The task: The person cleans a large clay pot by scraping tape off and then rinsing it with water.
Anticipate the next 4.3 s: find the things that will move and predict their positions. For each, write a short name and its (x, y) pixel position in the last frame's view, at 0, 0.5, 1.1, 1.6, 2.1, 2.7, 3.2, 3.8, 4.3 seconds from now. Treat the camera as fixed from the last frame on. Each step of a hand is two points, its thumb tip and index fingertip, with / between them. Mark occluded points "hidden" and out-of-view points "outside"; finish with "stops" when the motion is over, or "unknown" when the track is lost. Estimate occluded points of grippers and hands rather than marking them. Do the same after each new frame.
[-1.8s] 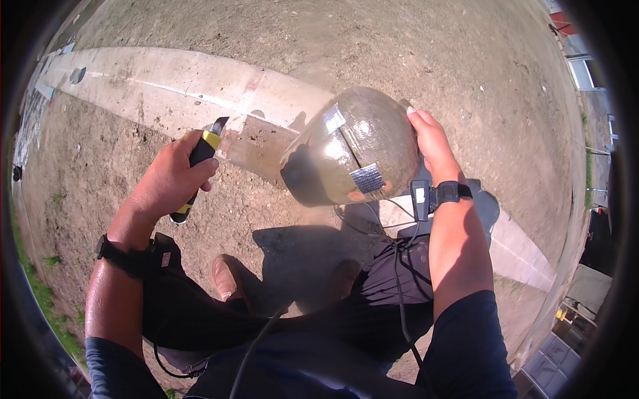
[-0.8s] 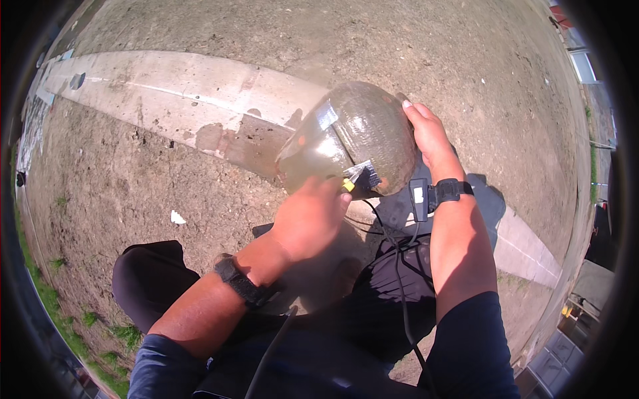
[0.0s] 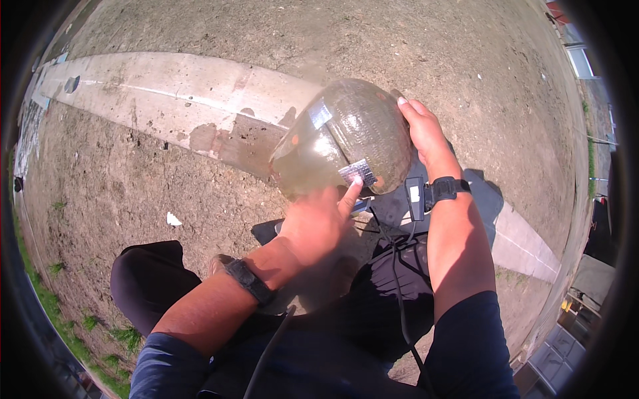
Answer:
yellow and black utility knife: (354, 208) (355, 203) (355, 201) (357, 201) (356, 201) (324, 153) (319, 138) (318, 135) (315, 128)
left hand: (346, 216)/(355, 173) (338, 213)/(355, 173) (334, 211)/(356, 174) (332, 211)/(359, 176) (334, 211)/(357, 176) (323, 169)/(318, 121) (312, 154)/(321, 115) (315, 151)/(318, 111) (313, 144)/(317, 106)

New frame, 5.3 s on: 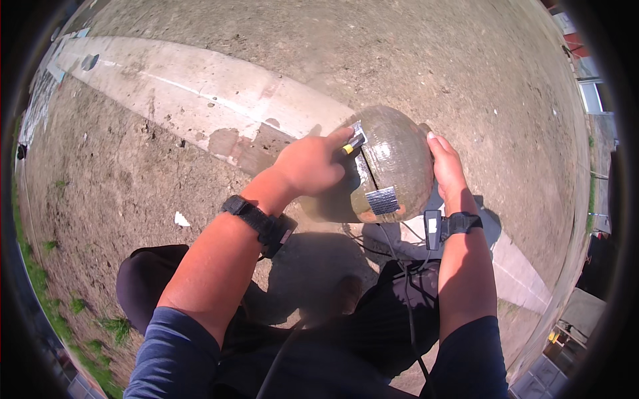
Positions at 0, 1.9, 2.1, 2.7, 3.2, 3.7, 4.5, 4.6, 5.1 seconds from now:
yellow and black utility knife: (345, 151) (374, 210) (373, 209) (374, 209) (375, 211) (356, 196) (305, 218) (308, 218) (344, 196)
left hand: (335, 165)/(347, 128) (372, 216)/(361, 209) (372, 215)/(361, 207) (373, 215)/(364, 207) (374, 217)/(364, 210) (357, 200)/(351, 192) (311, 197)/(318, 204) (317, 201)/(321, 204) (348, 197)/(347, 193)
right hand: (430, 131)/(420, 136) (429, 129)/(419, 132) (429, 130)/(418, 132) (428, 130)/(418, 134) (430, 131)/(420, 134) (429, 126)/(419, 130) (413, 116)/(404, 117) stops

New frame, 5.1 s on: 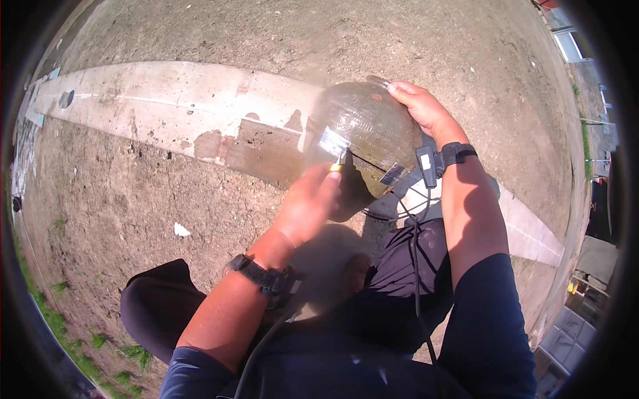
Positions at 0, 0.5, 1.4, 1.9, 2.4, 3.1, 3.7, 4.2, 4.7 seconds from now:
left hand: (336, 172)/(336, 169) (338, 167)/(336, 167) (334, 167)/(329, 165) (334, 165)/(330, 165) (334, 165)/(330, 164) (332, 167)/(328, 168) (329, 173)/(325, 171) (329, 176)/(324, 174) (325, 164)/(324, 163)

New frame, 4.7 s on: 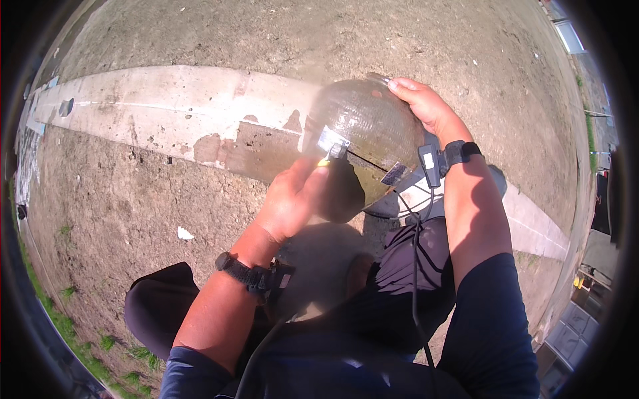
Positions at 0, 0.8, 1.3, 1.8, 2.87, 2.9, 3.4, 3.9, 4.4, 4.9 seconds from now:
yellow and black utility knife: (321, 167) (332, 165) (331, 165) (327, 174) (331, 207) (332, 207) (334, 204) (316, 177) (336, 164) (340, 155)
left hand: (323, 167)/(322, 166) (331, 165)/(329, 164) (331, 165)/(329, 166) (327, 174)/(326, 176) (326, 183)/(337, 187) (326, 183)/(337, 187) (327, 180)/(338, 182) (321, 169)/(326, 170) (336, 161)/(338, 146) (334, 153)/(339, 136)

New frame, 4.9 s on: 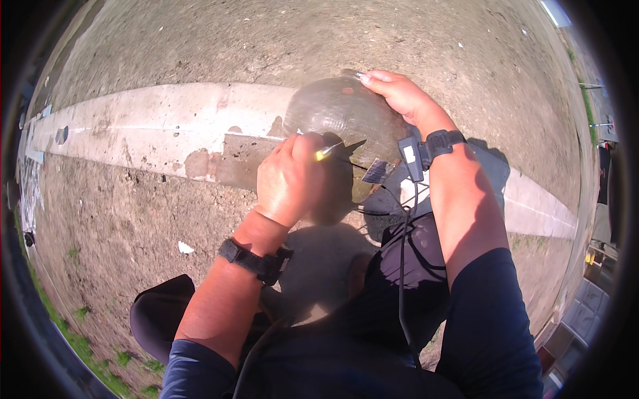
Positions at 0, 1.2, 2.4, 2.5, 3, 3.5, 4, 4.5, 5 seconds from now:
yellow and black utility knife: (318, 158) (93, 212) (100, 208) (101, 206) (100, 208) (100, 208) (99, 208) (98, 208) (224, 173)
left hand: (313, 156)/(315, 139) (97, 191)/(88, 191) (104, 192)/(100, 181) (105, 192)/(101, 179) (106, 180)/(104, 191) (104, 190)/(102, 181) (103, 185)/(102, 186) (102, 181)/(102, 185) (223, 165)/(237, 166)
right hand: (361, 75)/(356, 77) (372, 75)/(365, 80) (376, 74)/(368, 80) (376, 75)/(368, 80) (367, 74)/(361, 79) (368, 76)/(360, 80) (368, 75)/(361, 80) (366, 76)/(360, 81) (359, 72)/(357, 82)

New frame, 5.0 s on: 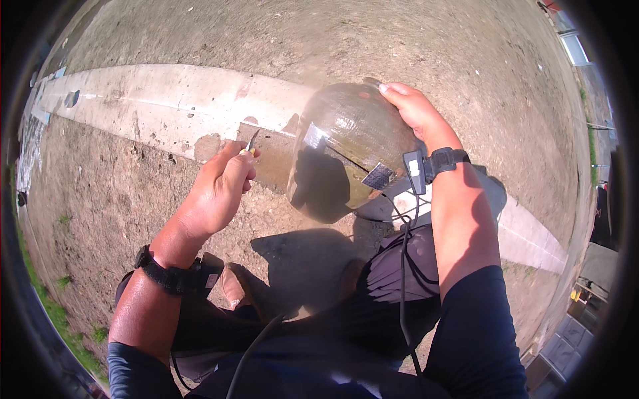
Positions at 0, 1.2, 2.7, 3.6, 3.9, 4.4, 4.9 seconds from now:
yellow and black utility knife: (243, 158) (369, 190) stops
left hand: (244, 149)/(256, 153) (377, 192)/(362, 194) stops

